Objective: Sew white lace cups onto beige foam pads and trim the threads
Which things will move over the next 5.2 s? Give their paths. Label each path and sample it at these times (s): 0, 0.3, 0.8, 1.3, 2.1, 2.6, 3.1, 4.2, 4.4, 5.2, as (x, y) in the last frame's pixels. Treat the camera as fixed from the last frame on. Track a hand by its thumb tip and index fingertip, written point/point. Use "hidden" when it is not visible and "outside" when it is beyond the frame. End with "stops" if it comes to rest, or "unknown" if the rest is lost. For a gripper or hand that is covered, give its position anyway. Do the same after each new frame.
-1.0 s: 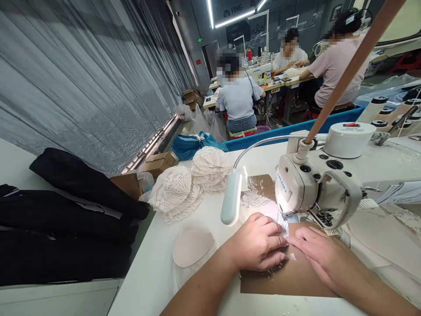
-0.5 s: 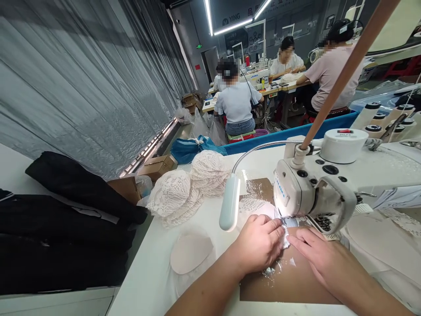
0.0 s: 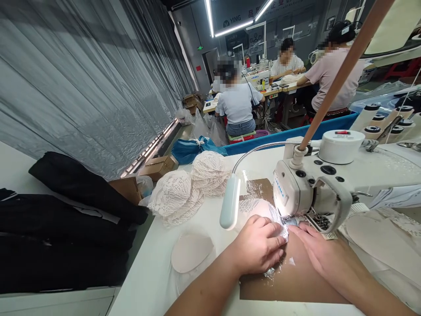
white lace cup with beige foam pad: (266, 216) (266, 216) (261, 211) (255, 211) (240, 211) stops
white lace cup with beige foam pad: (193, 254) (193, 254) (193, 254) (193, 254) (190, 266) (287, 286) (288, 266) (280, 263) (275, 258) (270, 253)
left hand: (287, 253)/(287, 242) (286, 254)/(288, 243) (280, 239)/(282, 228) (267, 224)/(265, 215) (184, 246)/(180, 245) (278, 278)/(283, 248) (274, 233)/(277, 228) (286, 256)/(284, 225) (279, 252)/(283, 226) (286, 259)/(284, 241)
right hand: (313, 240)/(290, 227) (310, 250)/(284, 236) (309, 243)/(284, 229) (305, 244)/(283, 235) (303, 243)/(284, 235) (303, 256)/(309, 269) (298, 248)/(290, 243) (296, 243)/(286, 230) (297, 241)/(287, 230) (307, 248)/(289, 244)

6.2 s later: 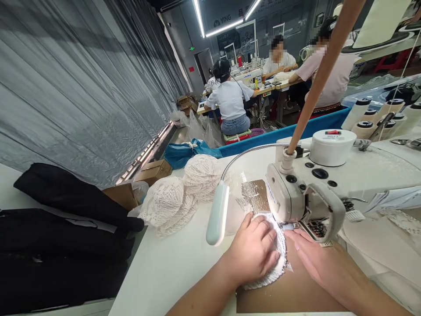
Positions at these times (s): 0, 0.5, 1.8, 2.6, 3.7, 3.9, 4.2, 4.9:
white lace cup with beige foam pad: (265, 251) (267, 249) (266, 235) (263, 230) stops
left hand: (281, 256)/(280, 235) (285, 262)/(286, 243) (275, 239)/(278, 229) (276, 254)/(285, 243) (280, 266)/(279, 254) (277, 265)/(283, 258) (276, 269)/(286, 264) (278, 262)/(283, 254)
right hand: (303, 242)/(286, 234) (300, 247)/(282, 235) (303, 248)/(281, 234) (308, 251)/(282, 241) (305, 268)/(288, 270) (306, 270)/(290, 273) (305, 269)/(294, 276) (307, 269)/(289, 269)

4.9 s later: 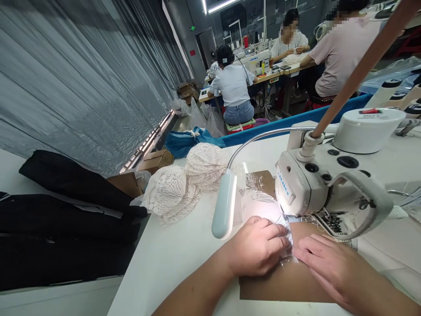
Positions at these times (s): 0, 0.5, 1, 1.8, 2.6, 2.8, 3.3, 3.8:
white lace cup with beige foam pad: (268, 220) (267, 219) (268, 220) (263, 210) (259, 210) (273, 238) (276, 242) (272, 233)
left hand: (283, 253)/(288, 245) (281, 242)/(278, 242) (279, 243)/(280, 237) (278, 238)/(288, 228) (276, 231)/(278, 217) (282, 246)/(273, 231) (294, 254)/(292, 234) (291, 248)/(287, 224)
right hand: (313, 260)/(293, 259) (316, 260)/(296, 261) (313, 260)/(294, 260) (318, 242)/(290, 231) (315, 241)/(291, 226) (316, 242)/(295, 231) (313, 258)/(306, 265) (315, 251)/(295, 245)

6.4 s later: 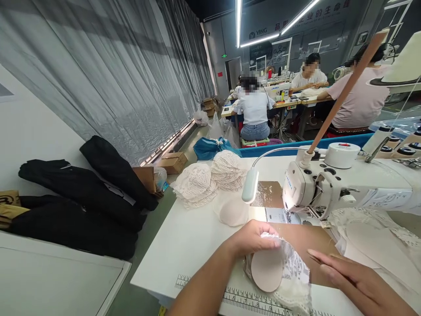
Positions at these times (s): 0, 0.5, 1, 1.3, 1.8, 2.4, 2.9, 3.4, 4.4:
white lace cup with beige foam pad: (234, 212) (234, 212) (234, 212) (234, 212) (234, 212) (234, 212) (234, 212) (234, 212) (243, 221)
white lace cup with beige foam pad: (275, 269) (273, 269) (275, 271) (275, 274) (275, 279) (287, 279) (286, 285) (286, 278) hidden
dark metal thread snips: (317, 260) (296, 249) (295, 249) (296, 251) (293, 250) (296, 250) (300, 258) (301, 252) hidden
left hand: (284, 247)/(280, 242) (284, 249)/(281, 249) (287, 251)/(279, 254) (288, 258)/(280, 258) (288, 259)/(288, 255) (273, 255)/(279, 234) (280, 259)/(277, 264) (286, 254)/(287, 258) (249, 217)/(247, 207)
right hand: (317, 266)/(301, 250) (288, 248)/(279, 243) (288, 247)/(280, 249) (287, 250)/(279, 251) (284, 249)/(278, 240) (283, 251)/(286, 254) (289, 256)/(291, 268) (294, 251)/(286, 250) unknown

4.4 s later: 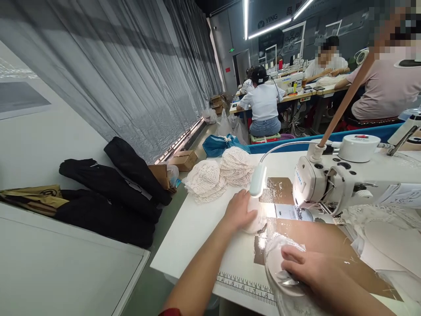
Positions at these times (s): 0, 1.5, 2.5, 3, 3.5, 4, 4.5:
white lace cup with beige foam pad: (253, 217) (271, 254) (272, 257) (278, 259) (272, 255) (273, 254) (271, 251)
left hand: (257, 212)/(256, 202) (280, 236)/(281, 227) (289, 244)/(286, 245) (281, 252)/(283, 243) (271, 240)/(275, 228) (286, 243)/(283, 242) (284, 235)/(284, 236)

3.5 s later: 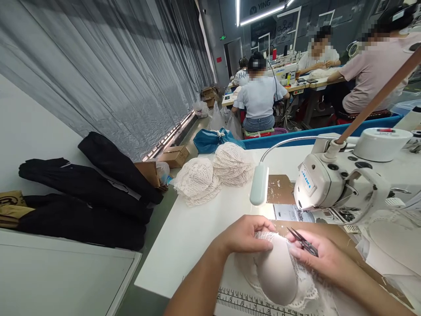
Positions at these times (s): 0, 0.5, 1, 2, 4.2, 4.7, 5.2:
white lace cup with beige foam pad: (278, 269) (278, 270) (276, 266) (281, 280) (258, 258) (184, 179) (192, 174)
white lace cup with beige foam pad: (330, 298) (330, 298) (330, 298) (330, 298) hidden (196, 167) hidden
dark metal thread snips: (303, 242) (308, 241) (303, 245) hidden hidden (226, 183) hidden
left hand: (274, 250)/(277, 234) (292, 254)/(287, 250) (290, 245)/(287, 244) (297, 263)/(280, 257) (245, 269)/(242, 260) (169, 183)/(174, 179) (205, 181)/(195, 161)
right hand: (290, 243)/(291, 249) (294, 243)/(287, 241) (296, 245)/(284, 236) unknown

